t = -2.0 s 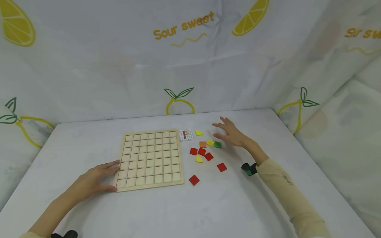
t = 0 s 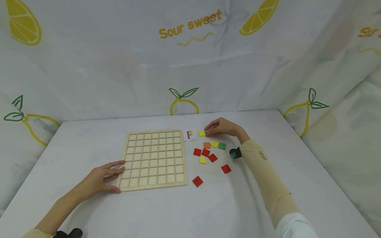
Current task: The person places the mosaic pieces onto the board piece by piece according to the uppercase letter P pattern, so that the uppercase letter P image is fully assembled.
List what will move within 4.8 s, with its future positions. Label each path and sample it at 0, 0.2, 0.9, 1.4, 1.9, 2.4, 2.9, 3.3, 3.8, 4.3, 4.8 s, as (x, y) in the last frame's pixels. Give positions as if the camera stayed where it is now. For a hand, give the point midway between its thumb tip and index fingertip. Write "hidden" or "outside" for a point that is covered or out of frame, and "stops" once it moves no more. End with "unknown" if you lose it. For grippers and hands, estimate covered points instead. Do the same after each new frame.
yellow square tile: (202, 134) (201, 134) (201, 134) (203, 132) (206, 130) (194, 136) (181, 137) (172, 137) (165, 139) (162, 141) (161, 141)
right hand: (210, 132) (208, 132) (204, 134) (207, 132) (210, 131) (199, 137) (186, 137) (176, 138) (168, 139) stops

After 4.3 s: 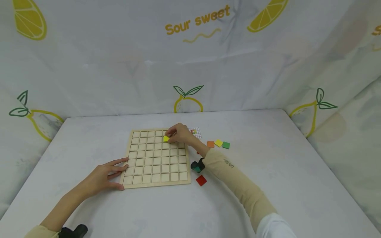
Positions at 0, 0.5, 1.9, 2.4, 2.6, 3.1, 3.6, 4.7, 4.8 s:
orange square tile: (211, 144) (211, 144) (210, 143) (209, 142) (209, 139) (208, 134) (208, 134) (213, 132) (213, 132)
right hand: (170, 139) (170, 139) (211, 141) (213, 138) (211, 135) (214, 130) (214, 133) (221, 132) (221, 133)

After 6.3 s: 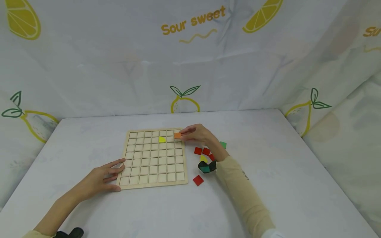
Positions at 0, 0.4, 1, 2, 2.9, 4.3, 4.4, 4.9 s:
orange square tile: (178, 136) (169, 136) (160, 138) (156, 139) stops
right hand: (185, 136) (175, 136) (166, 138) (162, 139) (178, 132) (232, 149) (233, 153) (234, 165)

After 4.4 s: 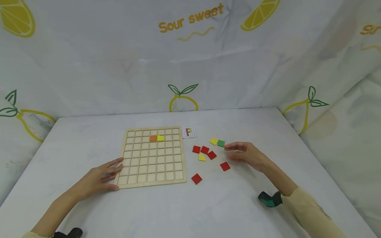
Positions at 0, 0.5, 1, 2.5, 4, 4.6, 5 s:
red square tile: (225, 166) (225, 166) (225, 166) (226, 162) (184, 137) (164, 134) (153, 136)
right hand: (231, 151) (232, 163) (230, 167) (232, 162) (190, 138) (169, 135) (159, 135)

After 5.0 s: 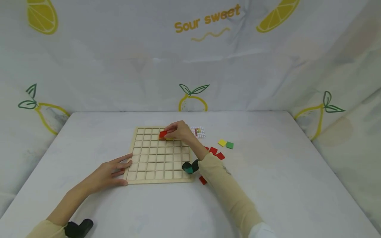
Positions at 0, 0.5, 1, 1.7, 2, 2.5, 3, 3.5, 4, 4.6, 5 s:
red square tile: (163, 134) (159, 136) (155, 136) stops
red square tile: (203, 180) (203, 180) (203, 180) (203, 180) (203, 180) (203, 180) (203, 180) (203, 180) (202, 178) (202, 175) (201, 168)
right hand: (168, 134) (163, 136) (160, 136) (162, 133) (175, 131) (200, 138) (209, 162) (207, 180) (207, 181) (209, 176) (208, 168)

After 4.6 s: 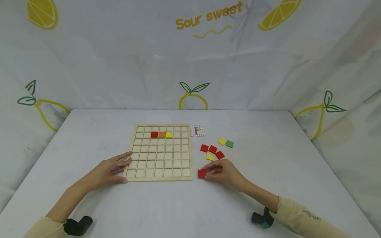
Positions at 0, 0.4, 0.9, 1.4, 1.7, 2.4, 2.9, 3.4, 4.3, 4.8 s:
red square tile: (202, 174) (200, 166) (196, 154) (186, 150) (178, 147) (166, 142) (161, 141) (158, 141) (156, 141) (154, 141)
right hand: (208, 174) (208, 166) (202, 155) (192, 151) (185, 148) (172, 143) (167, 143) (163, 141) stops

